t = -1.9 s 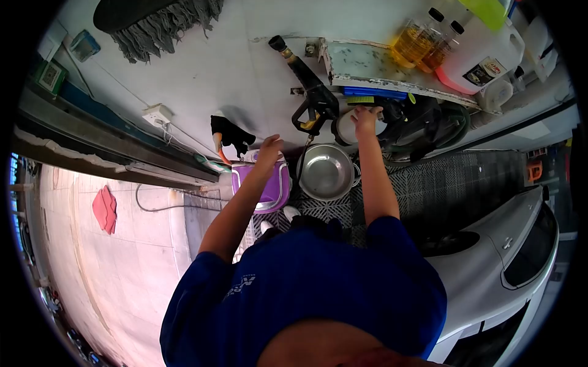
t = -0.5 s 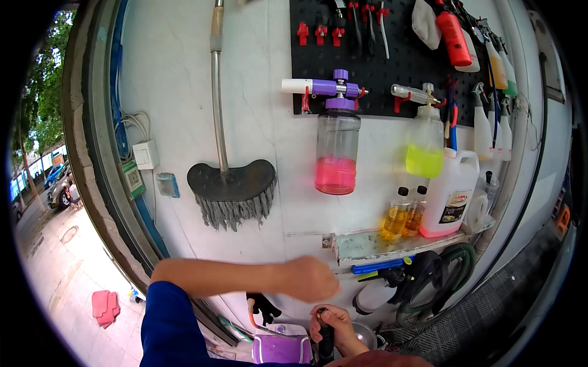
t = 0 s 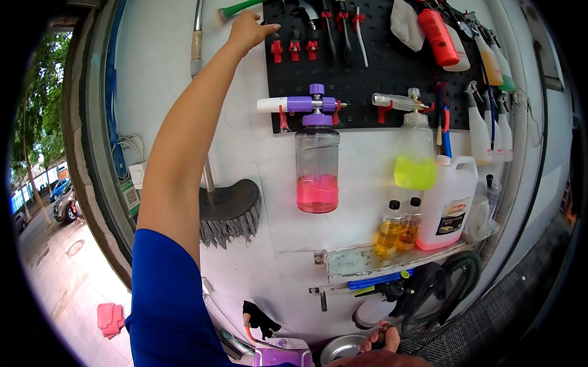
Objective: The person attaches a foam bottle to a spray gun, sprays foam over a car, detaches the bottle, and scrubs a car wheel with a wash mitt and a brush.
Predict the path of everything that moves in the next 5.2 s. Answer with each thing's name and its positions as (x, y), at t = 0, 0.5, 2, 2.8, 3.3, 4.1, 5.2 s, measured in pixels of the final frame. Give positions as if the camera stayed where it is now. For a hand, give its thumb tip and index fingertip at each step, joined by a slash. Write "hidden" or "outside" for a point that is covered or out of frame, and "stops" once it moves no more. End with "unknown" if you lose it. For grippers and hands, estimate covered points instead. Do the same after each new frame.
black pressure spray gun: (379, 338) (400, 338) outside outside outside (531, 293) (557, 220)
purple-topped foam bottle with pink soap: (317, 154) (317, 154) (335, 315) (355, 339) (471, 332) (535, 244) (554, 197)
left hand: (274, 22)/(259, 11) (284, 34)/(273, 36) (351, 335)/(352, 306) (359, 355)/(385, 341) (482, 339)/(500, 319) (535, 294)/(536, 285) (564, 213)/(563, 210)
right hand: (395, 327)/(376, 332) (413, 327)/(401, 327) (366, 359)/(348, 356) outside (488, 353)/(476, 360) (550, 248)/(546, 255) (569, 227)/(568, 229)

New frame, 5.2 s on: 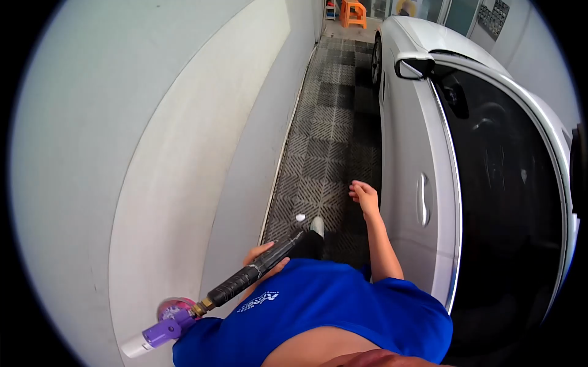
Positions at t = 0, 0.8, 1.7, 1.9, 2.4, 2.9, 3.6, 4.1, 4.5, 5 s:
black pressure spray gun: (260, 267) (307, 19) outside outside outside outside outside outside outside outside
purple-topped foam bottle with pink soap: (175, 321) (277, 3) outside outside outside outside outside outside outside outside
left hand: (285, 258)/(269, 244) (316, 21)/(306, 18) outside outside outside outside outside outside outside outside
right hand: (356, 184)/(353, 182) (352, 45)/(352, 48) (371, 33)/(371, 34) (363, 10)/(362, 11) outside outside outside outside outside outside

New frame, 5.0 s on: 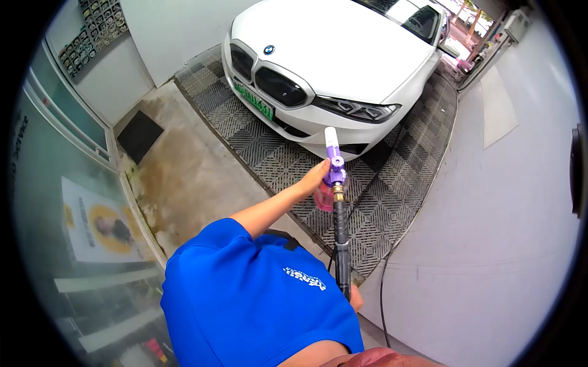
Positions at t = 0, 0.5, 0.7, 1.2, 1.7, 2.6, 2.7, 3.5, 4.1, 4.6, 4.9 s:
black pressure spray gun: (342, 252) (309, 216) (317, 211) (318, 164) (335, 127) (371, 155) (362, 161) (269, 212) (231, 230) (169, 169) (155, 175)
purple-topped foam bottle with pink soap: (331, 183) (267, 156) (274, 151) (279, 119) (315, 80) (403, 104) (395, 113) (279, 143) (277, 188) (205, 143) (193, 144)
left hand: (328, 158)/(343, 166) (270, 134)/(276, 145) (275, 129)/(280, 137) (271, 100)/(281, 108) (315, 68)/(322, 77) (416, 95)/(416, 108) (409, 106)/(408, 119) (280, 126)/(289, 139) (302, 183)/(297, 197) (224, 140)/(225, 148) (208, 139)/(209, 146)
right hand: (336, 285)/(344, 286) (313, 245)/(323, 239) (320, 239)/(329, 238) (321, 186)/(327, 188) (331, 142)/(336, 150) (345, 155)/(347, 164) (335, 161)/(337, 170) (260, 231)/(268, 236) (206, 232)/(206, 238) (149, 176)/(149, 182) (137, 179)/(137, 184)

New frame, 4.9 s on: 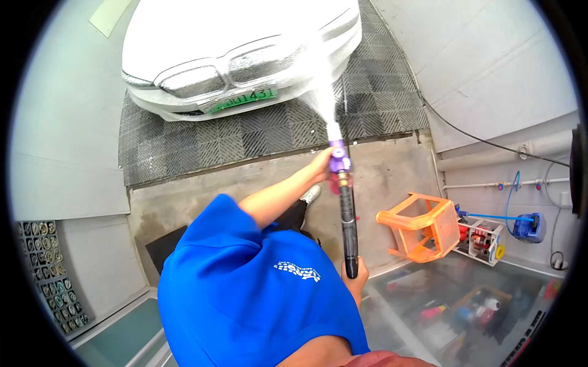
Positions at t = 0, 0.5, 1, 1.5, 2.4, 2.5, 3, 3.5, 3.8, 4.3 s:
black pressure spray gun: (349, 234) (273, 267) (178, 255) (115, 234) (83, 169) (81, 155) (81, 117) (80, 81) (82, 82) (83, 117)
purple-topped foam bottle with pink soap: (339, 170) (276, 207) (166, 211) (107, 197) (85, 128) (81, 114) (86, 89) (83, 58) (87, 60) (91, 93)
left hand: (339, 149)/(345, 154) (288, 180)/(296, 188) (167, 191)/(171, 200) (108, 179)/(113, 184) (89, 115)/(93, 119) (82, 100)/(84, 105) (91, 77)/(92, 81) (88, 47)/(89, 49) (93, 51)/(94, 53) (98, 83)/(99, 87)
right hand: (345, 262)/(352, 262) (267, 290)/(271, 293) (175, 278)/(184, 276) (117, 253)/(119, 253) (80, 182)/(81, 186) (78, 167)/(79, 170) (76, 130)/(77, 132) (76, 91)/(77, 92) (78, 93)/(79, 92) (78, 130)/(80, 127)

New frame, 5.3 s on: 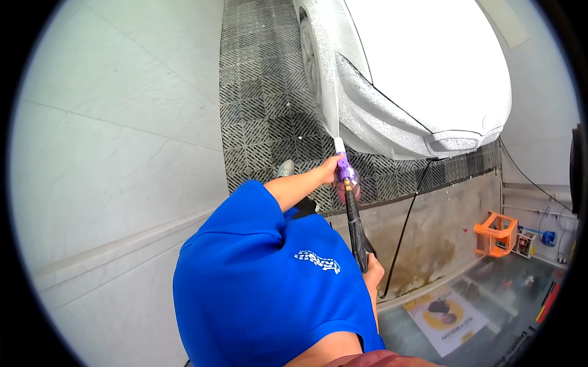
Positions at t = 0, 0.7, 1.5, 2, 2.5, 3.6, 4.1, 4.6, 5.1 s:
black pressure spray gun: (357, 234) (377, 260) (450, 252) (487, 243) (521, 208) (540, 158) (540, 145) (539, 129) (536, 119)
purple-topped foam bottle with pink soap: (346, 177) (374, 208) (472, 203) (504, 203) (522, 176) (535, 147) (534, 132) (532, 117) (527, 110)
left hand: (341, 153)/(349, 162) (370, 185)/(373, 193) (483, 199)/(480, 201) (512, 200)/(510, 200) (525, 171)/(523, 171) (533, 144)/(531, 144) (531, 127)/(530, 129) (527, 110)/(527, 111) (519, 104)/(521, 106)
right hand: (359, 259)/(367, 258) (382, 285)/(386, 279) (448, 270)/(451, 267) (485, 257)/(484, 254) (521, 213)/(520, 212) (544, 163)/(542, 162) (544, 150)/(543, 150) (542, 136)/(542, 137) (540, 124)/(539, 125)

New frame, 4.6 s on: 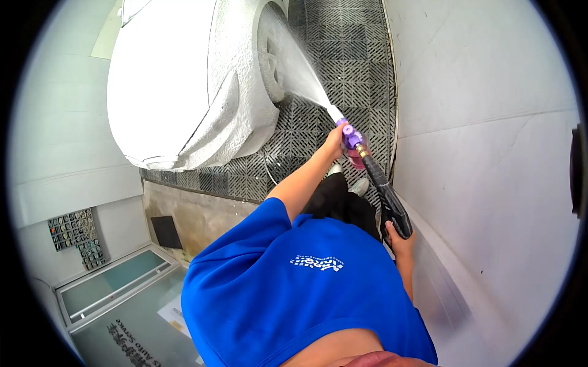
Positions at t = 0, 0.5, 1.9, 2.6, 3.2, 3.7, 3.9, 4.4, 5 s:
black pressure spray gun: (388, 197) (376, 160) outside outside outside outside outside outside outside
purple-topped foam bottle with pink soap: (354, 146) (344, 122) outside outside outside outside outside outside outside
left hand: (346, 122)/(353, 127) (338, 103)/(346, 110) outside outside outside outside outside outside outside
right hand: (387, 223)/(390, 227) (378, 181)/(382, 184) outside outside outside outside outside outside outside

